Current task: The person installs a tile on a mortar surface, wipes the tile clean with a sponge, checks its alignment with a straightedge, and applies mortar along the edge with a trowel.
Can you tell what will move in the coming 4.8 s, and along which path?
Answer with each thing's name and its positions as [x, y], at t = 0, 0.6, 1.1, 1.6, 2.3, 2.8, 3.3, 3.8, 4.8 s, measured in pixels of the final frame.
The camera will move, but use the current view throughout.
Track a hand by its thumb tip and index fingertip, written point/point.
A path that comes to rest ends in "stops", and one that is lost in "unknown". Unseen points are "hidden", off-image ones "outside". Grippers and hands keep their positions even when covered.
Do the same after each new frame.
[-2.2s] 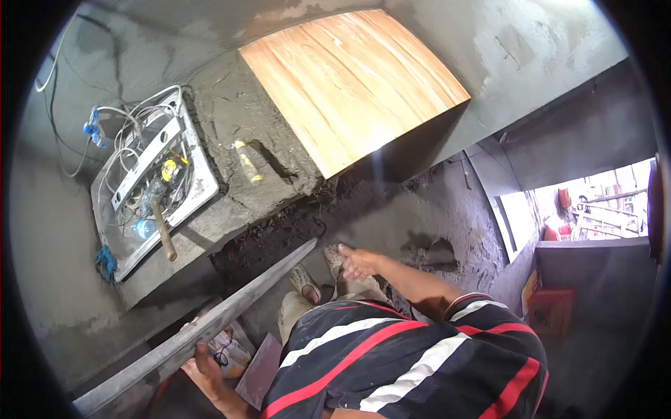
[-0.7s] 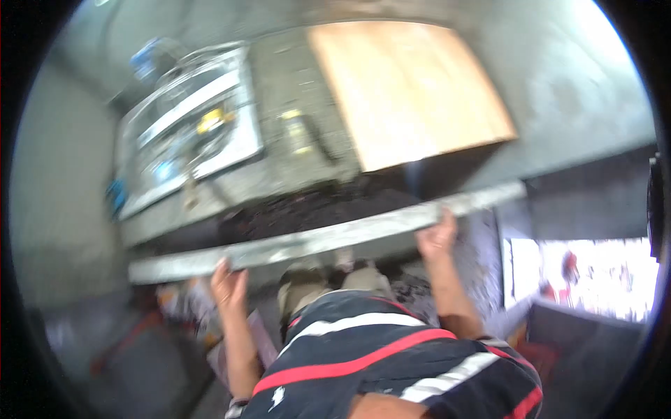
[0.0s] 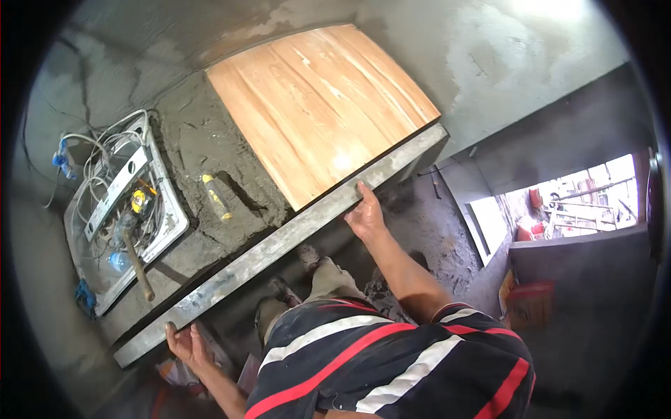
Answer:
long aluminium straightedge: [281, 244] [271, 245] [211, 292] [239, 268] [218, 286] [279, 242] [264, 249] [268, 248] [210, 293]
left hand: [168, 326]/[170, 319] [162, 330]/[163, 321] [161, 330]/[161, 323] [160, 329]/[162, 319] [151, 332]/[153, 320] [150, 333]/[154, 322] [152, 334]/[154, 321] [152, 335]/[153, 322] [144, 336]/[146, 328]
right hand: [361, 182]/[351, 179] [343, 186]/[334, 184] [343, 186]/[333, 186] [341, 187]/[330, 186] [337, 190]/[325, 192] [341, 184]/[333, 184] stops

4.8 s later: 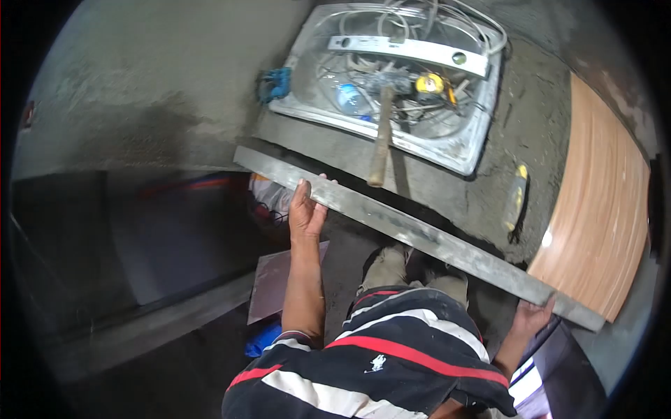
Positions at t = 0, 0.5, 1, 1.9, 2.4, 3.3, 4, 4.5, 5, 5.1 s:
long aluminium straightedge: [409, 230] [416, 239] [408, 262] [330, 195] [334, 196] [316, 195] stops
left hand: [305, 182]/[313, 176] [304, 180]/[316, 174] [313, 214]/[315, 198] [248, 175]/[263, 173] [262, 177]/[263, 174] [537, 287]/[557, 268] [537, 281]/[554, 262] [538, 283]/[554, 262] [386, 236]/[373, 226] [332, 214]/[317, 204]
right hand: [554, 295]/[550, 283] [553, 296]/[548, 285] [523, 318]/[515, 305] [494, 317]/[483, 313] [569, 323]/[564, 323] [610, 314]/[605, 310] [609, 313]/[602, 313] [610, 313]/[602, 314] [545, 310]/[541, 310] [523, 316]/[522, 317]

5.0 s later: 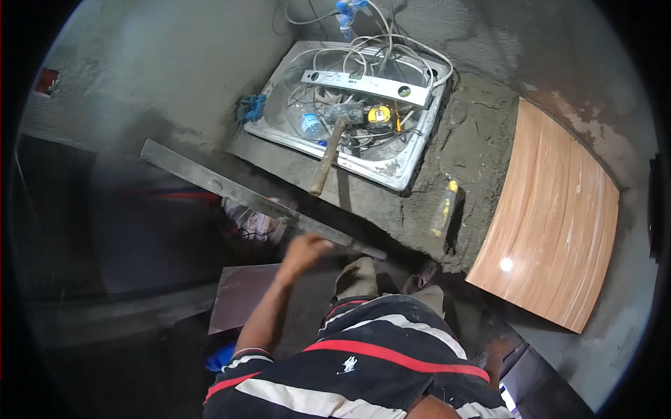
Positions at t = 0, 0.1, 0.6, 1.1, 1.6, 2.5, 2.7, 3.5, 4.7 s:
long aluminium straightedge: [275, 211] [276, 210] [285, 216] [308, 247] [378, 287] [411, 268] [413, 264] [406, 261] [347, 239]
left hand: [329, 245]/[320, 237] [286, 225]/[275, 217] [268, 216]/[267, 209] [266, 241]/[283, 235] [297, 255]/[315, 255] [259, 202]/[270, 200] [260, 200]/[270, 199] [255, 193]/[264, 190] [235, 179]/[240, 174]
right hand: [502, 327]/[499, 327] [478, 332]/[477, 334] [426, 317]/[427, 319] [410, 319]/[404, 326] [470, 345]/[468, 332] [505, 325]/[501, 317] [505, 321]/[501, 314] [502, 314]/[497, 306] [500, 312]/[496, 300]

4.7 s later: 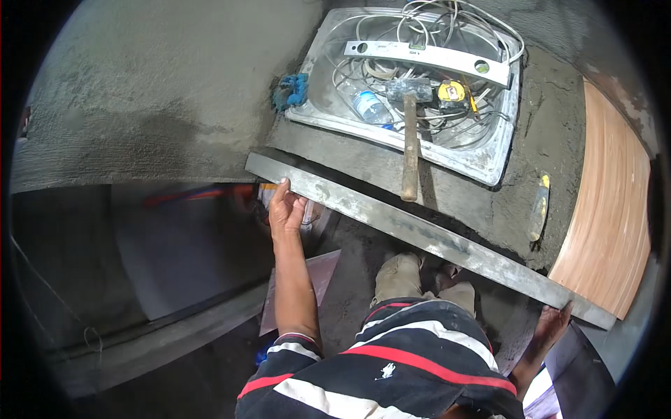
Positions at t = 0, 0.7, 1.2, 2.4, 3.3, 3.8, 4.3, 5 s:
long aluminium straightedge: [417, 233] [489, 265] [518, 276] [410, 228] [492, 292] [490, 314] [485, 341] [562, 341]
left hand: [285, 179]/[290, 172] [285, 192]/[274, 174] [297, 187]/[282, 166] [269, 172]/[272, 165] [279, 196]/[268, 171] unknown
right hand: [571, 306]/[567, 292] [575, 303]/[569, 296] [578, 305]/[571, 298] [573, 305]/[568, 295] [559, 323]/[556, 314] unknown

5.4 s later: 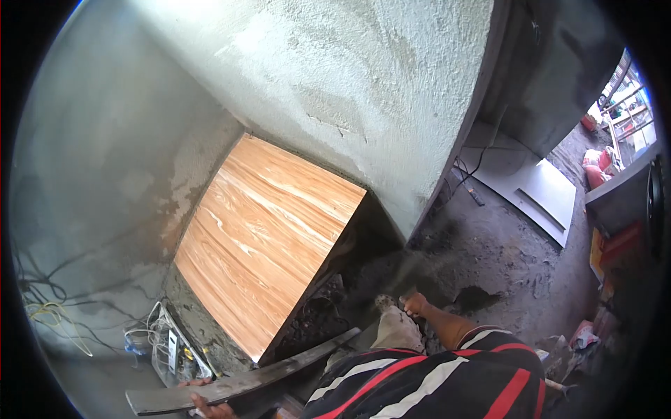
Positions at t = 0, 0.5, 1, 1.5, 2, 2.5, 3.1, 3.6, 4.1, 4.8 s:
long aluminium straightedge: [262, 377] [234, 373] outside outside outside stops
trowel with yellow-grey handle: [208, 342] [208, 342] [208, 342] [208, 342] [208, 342] [208, 342] [205, 352] [197, 359] [218, 367] [223, 382]
left hand: [189, 394]/[194, 379] [203, 384]/[190, 368] outside outside outside outside outside outside outside outside
right hand: [400, 304]/[399, 303] [412, 305]/[408, 296] [386, 312]/[391, 313] [317, 388]/[325, 387] [340, 385]/[348, 383] [206, 387]/[212, 379] [200, 376]/[206, 372] [193, 384]/[197, 376] [212, 389]/[219, 388] [212, 399]/[222, 398]

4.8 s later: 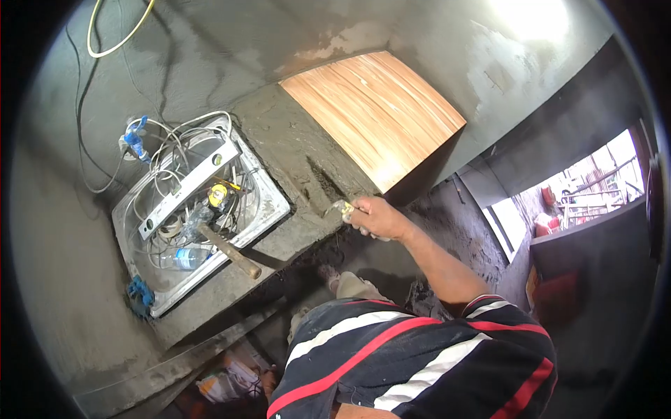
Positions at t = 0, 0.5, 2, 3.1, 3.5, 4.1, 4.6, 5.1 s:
trowel with yellow-grey handle: [341, 207] [375, 251] [341, 138] [326, 129] [329, 118] [310, 115] [314, 110] [299, 104]
left hand: [272, 364]/[269, 366] [258, 353]/[256, 356] [285, 367]/[284, 369] [291, 371]/[291, 373] [282, 362]/[280, 364] [292, 368]/[292, 368] [281, 358]/[277, 359] [296, 374]/[294, 372]
right hand: [348, 215]/[353, 220] [381, 265]/[384, 266] [350, 135]/[357, 144] [334, 126]/[342, 134] [335, 115]/[344, 125] [315, 113]/[324, 120] [319, 107]/[327, 115] [303, 100]/[311, 106]

